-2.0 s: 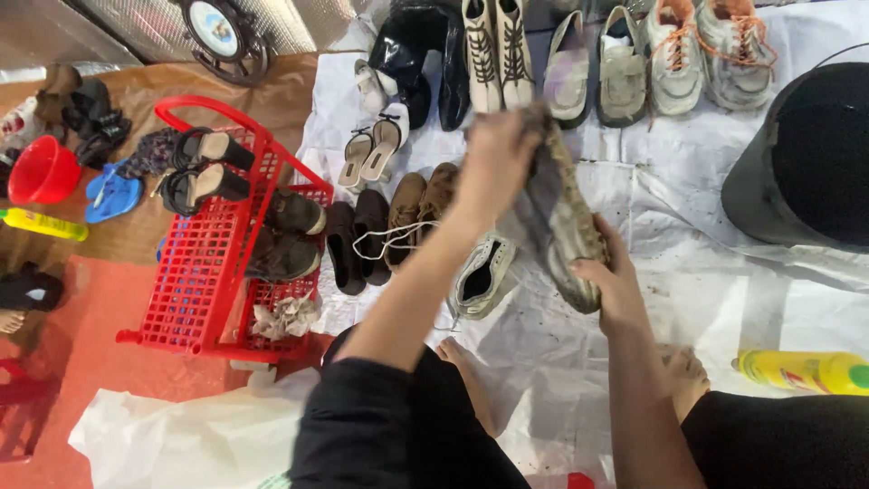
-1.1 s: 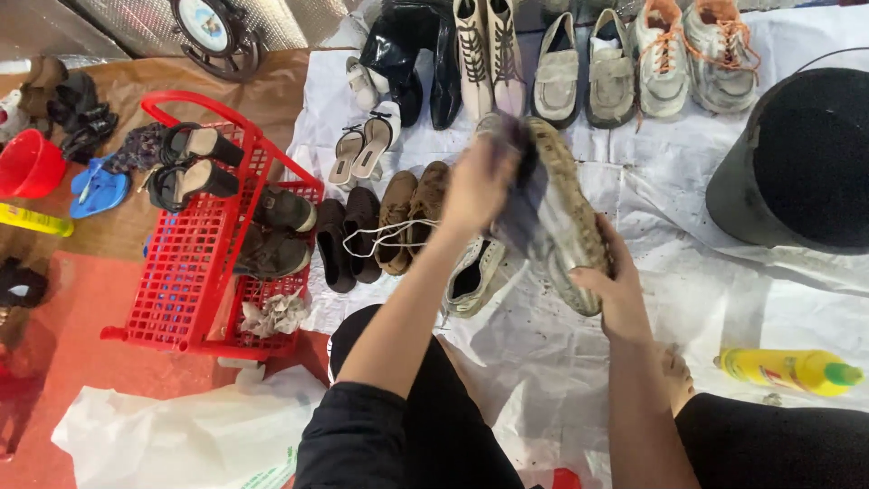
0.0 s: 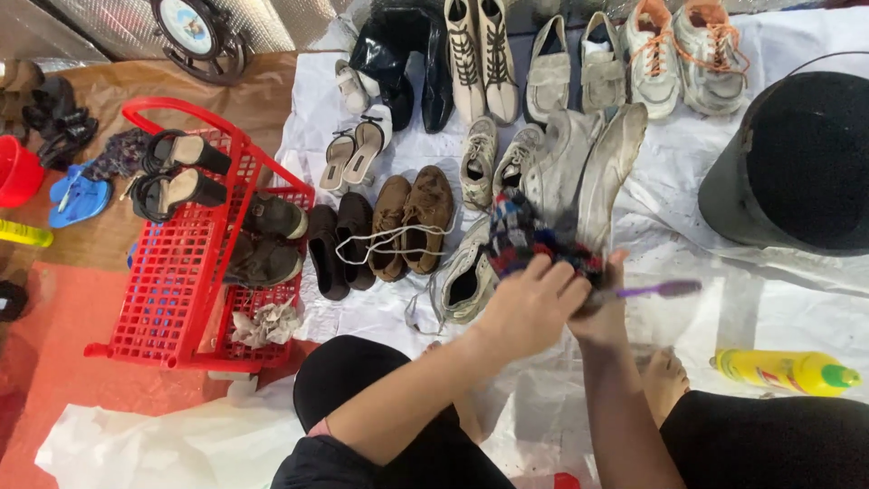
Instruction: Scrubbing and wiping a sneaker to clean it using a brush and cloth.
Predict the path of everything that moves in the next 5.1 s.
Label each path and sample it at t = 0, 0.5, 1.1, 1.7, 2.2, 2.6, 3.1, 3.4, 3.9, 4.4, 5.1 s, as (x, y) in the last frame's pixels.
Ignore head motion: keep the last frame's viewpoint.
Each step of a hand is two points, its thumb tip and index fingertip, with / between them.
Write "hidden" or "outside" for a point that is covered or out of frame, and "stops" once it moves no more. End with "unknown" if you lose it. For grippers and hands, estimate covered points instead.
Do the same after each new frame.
dirty white chunky sneaker: (584, 183) (599, 195) (609, 207) (627, 197) (611, 201) (521, 250) (512, 254) (545, 208) (547, 208) (528, 221) (586, 225)
dark patterned cloth: (530, 238) (525, 263) (532, 261) (518, 278) (410, 189) (427, 189) (475, 173) (492, 223) (462, 228) (448, 196) (302, 210)
purple toothbrush: (638, 291) (609, 333) (594, 330) (458, 181) (295, 143) (557, 179) (522, 172) (602, 272) (583, 229) (555, 205) (197, 189)
left hand: (574, 287)/(572, 294) (555, 318)/(556, 323) (543, 305)/(549, 306) (494, 237)/(495, 223) (359, 170)/(351, 157) (516, 197)/(528, 179) (477, 174)/(480, 158) (551, 276)/(552, 263) (531, 235)/(535, 225) (513, 223)/(514, 214) (244, 190)/(243, 187)
right hand: (614, 263)/(592, 270) (624, 237)/(593, 222) (641, 238)/(606, 230) (647, 248)/(615, 208) (588, 281)/(604, 227) (530, 314)/(551, 234) (519, 312)/(543, 237) (541, 288)/(571, 232) (524, 282)/(577, 227) (502, 285)/(555, 232) (631, 261)/(579, 236)

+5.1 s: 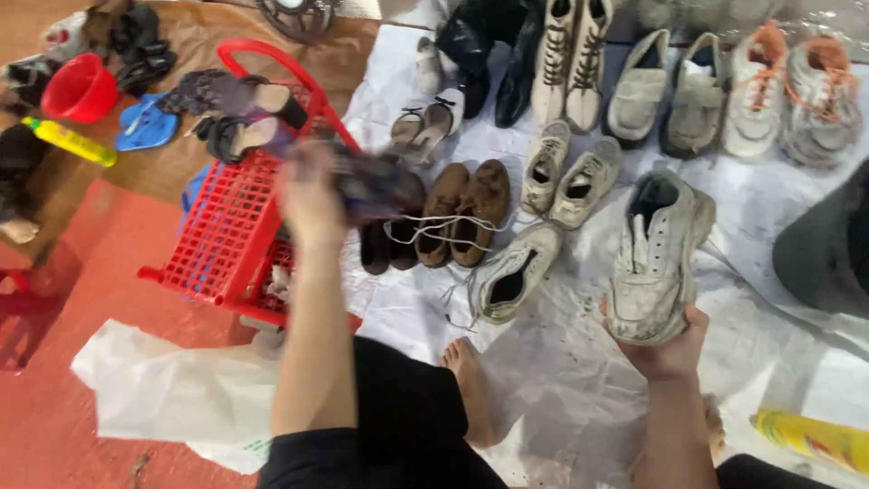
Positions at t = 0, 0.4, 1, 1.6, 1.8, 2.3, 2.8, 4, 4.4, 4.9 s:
dirty white chunky sneaker: (654, 258) (646, 264) (650, 255) (644, 267) (622, 294) (647, 302) stops
dark patterned cloth: (373, 183) (174, 199) (182, 216) (191, 232) (202, 236) (202, 236) (202, 236) (327, 216) (664, 333) (384, 194)
purple toothbrush: (278, 143) (99, 265) (123, 233) (145, 204) (205, 191) (452, 196) (462, 177) (365, 171) (519, 163) (310, 139)
left hand: (322, 153)/(320, 150) (109, 221)/(129, 176) unknown
right hand: (696, 305)/(641, 267) (672, 313)/(638, 270) (658, 302)/(625, 263) (646, 307)/(618, 273) (625, 330)/(615, 317) (775, 330)/(716, 262) (758, 325)/(700, 281) (593, 229)/(581, 209) (559, 225)/(562, 194) (542, 270)/(542, 230)

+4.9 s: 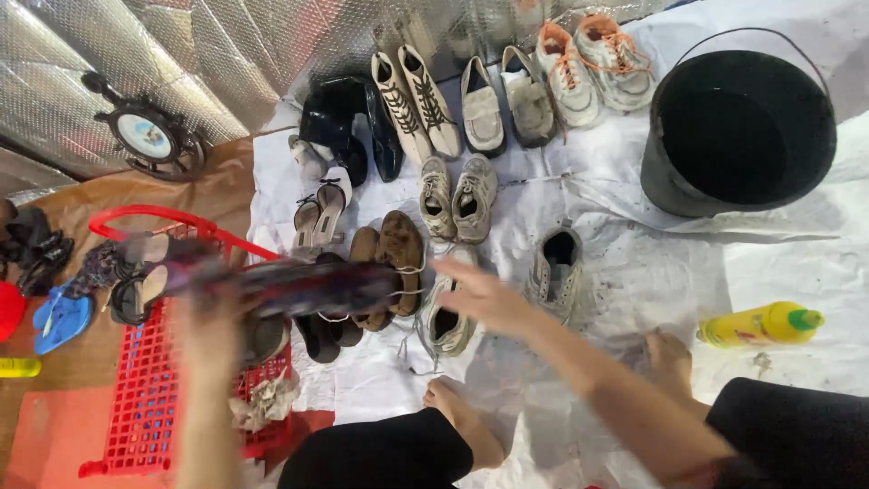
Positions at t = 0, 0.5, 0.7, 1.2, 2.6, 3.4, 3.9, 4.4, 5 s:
dirty white chunky sneaker: (555, 276) (555, 276) (555, 276) (555, 276) (556, 261) (579, 276) (574, 279) (561, 279) (567, 271)
dark patterned cloth: (292, 285) (70, 462) (136, 380) (118, 420) stops
purple toothbrush: (190, 272) (130, 339) (110, 361) (341, 235) (437, 225) (476, 289) (503, 289) (537, 295) (534, 313)
left hand: (229, 283)/(221, 270) (85, 406)/(45, 383) (131, 386)/(97, 363) (333, 295)/(337, 259) (434, 247)/(428, 244) (479, 320)/(478, 325) (495, 316)/(506, 323) (522, 348)/(531, 312) (522, 368)/(532, 327)
right hand: (440, 291)/(432, 256) (583, 250)/(579, 252) (572, 240)/(575, 246) (601, 218)/(574, 244) (585, 234)/(576, 240) (579, 253)/(590, 259) (576, 260)/(599, 268) (579, 268)/(579, 273) (590, 251)/(595, 262)

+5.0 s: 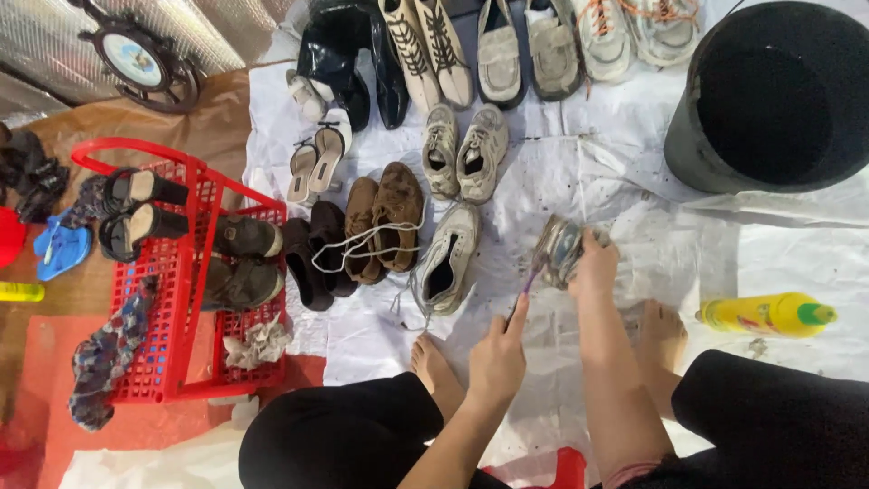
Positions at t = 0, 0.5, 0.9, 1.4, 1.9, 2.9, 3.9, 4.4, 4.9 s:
dirty white chunky sneaker: (563, 251) (569, 255) (571, 249) (570, 246) (581, 242) (581, 237) (586, 233) stops
purple toothbrush: (527, 285) (545, 235) (548, 233) (528, 258) (520, 266) (532, 289) (525, 296) (523, 288) (526, 277)
left hand: (508, 339)/(523, 300) (533, 284)/(542, 247) (520, 280)/(542, 240) (504, 307)/(523, 268) (500, 306)/(518, 269) (507, 326)/(533, 295) (504, 326)/(526, 301) (503, 319)/(524, 295) (503, 305)/(527, 284)
right hand: (594, 226)/(598, 236) (589, 232)/(583, 237) (590, 216)/(590, 224) (599, 223)/(591, 230) (613, 212)/(607, 220) (612, 215)/(603, 221) (621, 210)/(616, 218) (631, 219)/(626, 221) (607, 223)/(616, 219)

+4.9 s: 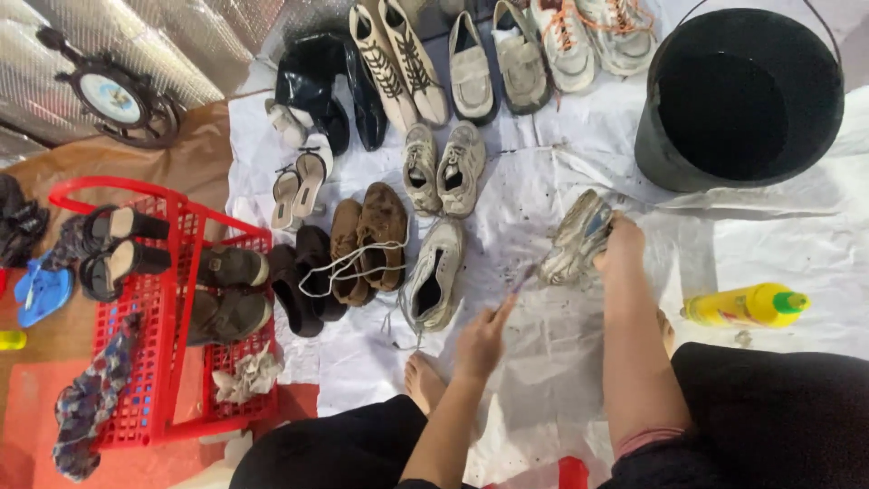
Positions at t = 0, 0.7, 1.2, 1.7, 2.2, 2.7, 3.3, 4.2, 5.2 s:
dirty white chunky sneaker: (577, 239) (580, 234) (569, 247) (550, 252) (531, 239) (552, 251) (558, 259) (547, 259) (551, 250)
purple toothbrush: (517, 285) (544, 254) (539, 265) (529, 253) (492, 268) (520, 276) (531, 294) (520, 283) (511, 276)
left hand: (497, 315)/(519, 292) (511, 290)/(542, 264) (515, 304)/(540, 269) (513, 297)/(527, 258) (479, 322)/(489, 280) (507, 327)/(520, 289) (513, 342)/(526, 303) (512, 338)/(523, 296) (497, 335)/(506, 291)
right hand: (592, 227)/(600, 222) (609, 220)/(604, 223) (596, 218)/(590, 219) (565, 227)/(565, 233) (521, 237)/(534, 232) (549, 259)/(551, 256) (554, 275)/(554, 269) (547, 256)/(558, 263) (548, 250)/(565, 258)

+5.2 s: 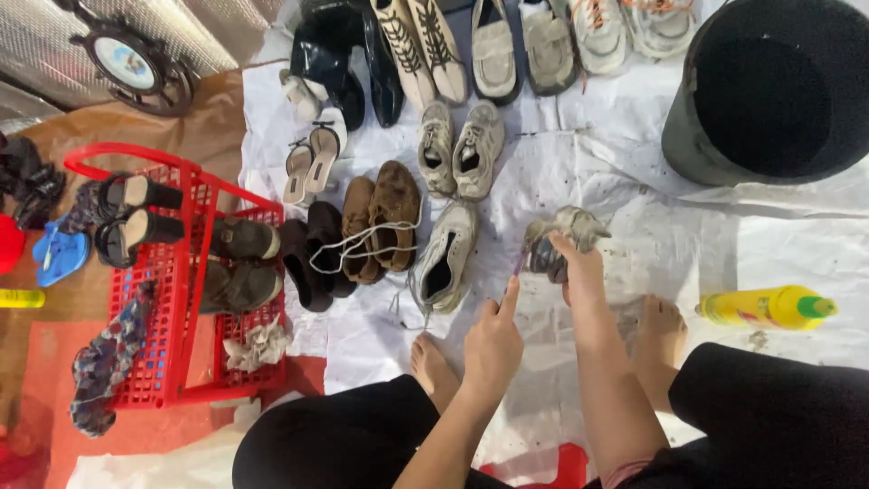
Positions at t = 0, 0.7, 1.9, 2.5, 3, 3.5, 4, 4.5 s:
dirty white chunky sneaker: (561, 242) (576, 238) (586, 243) (573, 237) (563, 246) (554, 240) (562, 239) (569, 250)
purple toothbrush: (519, 266) (523, 299) hidden (533, 267) (497, 213) (476, 251) (432, 284) (420, 273)
left hand: (501, 325)/(513, 281) (508, 344)/(519, 304) (483, 311)/(482, 299) (512, 307)/(527, 271) (490, 235)/(493, 219) (477, 285)/(474, 266) (442, 297)/(441, 286) (446, 301)/(412, 282)
right hand: (558, 242)/(575, 250) (571, 230)/(596, 248) (591, 220)/(601, 227) (583, 219)/(578, 234) (568, 235)/(573, 236) (567, 230)/(573, 238) (577, 222)/(572, 224) (588, 213)/(579, 218)

